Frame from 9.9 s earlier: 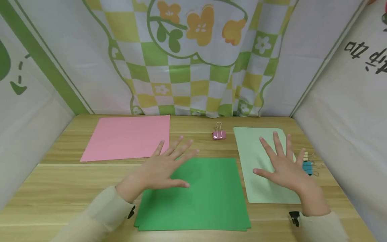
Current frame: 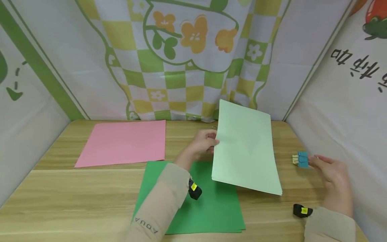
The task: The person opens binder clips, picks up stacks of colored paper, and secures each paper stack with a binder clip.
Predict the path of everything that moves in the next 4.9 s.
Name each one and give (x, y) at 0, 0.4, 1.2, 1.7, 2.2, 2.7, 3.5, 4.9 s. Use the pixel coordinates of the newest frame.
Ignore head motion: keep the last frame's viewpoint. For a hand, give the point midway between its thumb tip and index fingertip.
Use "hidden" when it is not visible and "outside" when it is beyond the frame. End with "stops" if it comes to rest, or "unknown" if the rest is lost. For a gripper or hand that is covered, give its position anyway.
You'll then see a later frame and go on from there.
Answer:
light green paper stack: (246, 147) (233, 141) (208, 134) (200, 135) (196, 135) (198, 135) (200, 136) (203, 133)
blue binder clip: hidden (298, 154) (276, 139) (254, 134) (249, 136) (243, 134) (240, 134) (238, 132)
left hand: (215, 138) (201, 134) (173, 131) (162, 135) (157, 137) (159, 138) (162, 138) (165, 138)

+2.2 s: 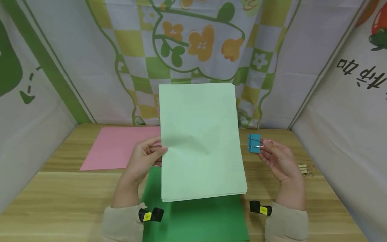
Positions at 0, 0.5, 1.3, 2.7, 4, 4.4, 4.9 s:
light green paper stack: (201, 141) (203, 141) (205, 141) (208, 139) (241, 138) (251, 142) (261, 147)
blue binder clip: (255, 143) (248, 141) (245, 140) (244, 138) (275, 141) (284, 143) (292, 148)
left hand: (162, 142) (164, 143) (167, 143) (170, 143) (202, 139) (214, 142) (225, 146)
right hand: (255, 141) (248, 138) (245, 137) (244, 137) (273, 138) (281, 141) (291, 146)

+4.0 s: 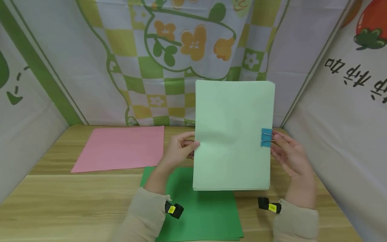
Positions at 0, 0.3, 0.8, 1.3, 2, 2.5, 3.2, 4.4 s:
light green paper stack: (233, 136) (244, 140) (253, 145) (263, 148) (263, 154) (265, 160) (262, 170) (259, 171)
blue binder clip: (267, 138) (275, 140) (283, 145) (291, 149) (288, 151) (288, 155) (283, 162) (281, 164)
left hand: (196, 138) (207, 141) (219, 145) (226, 146) (229, 150) (234, 155) (232, 162) (227, 165)
right hand: (265, 135) (272, 139) (283, 143) (290, 146) (286, 146) (288, 151) (279, 157) (279, 162)

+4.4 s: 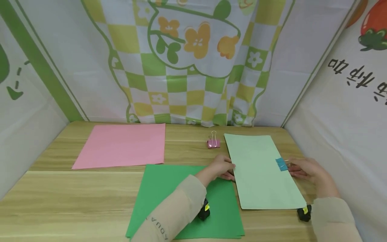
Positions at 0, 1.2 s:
left hand: (228, 164) (218, 167)
right hand: (280, 161) (297, 148)

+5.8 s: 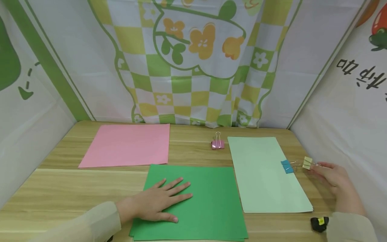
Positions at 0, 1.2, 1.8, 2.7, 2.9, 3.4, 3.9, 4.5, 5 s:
yellow binder clip: (307, 163) (299, 147) (285, 140) (266, 137) (263, 136) (253, 134) (241, 135) stops
right hand: (302, 166) (298, 148) (285, 142) (265, 138) (263, 137) (253, 135) (241, 135) stops

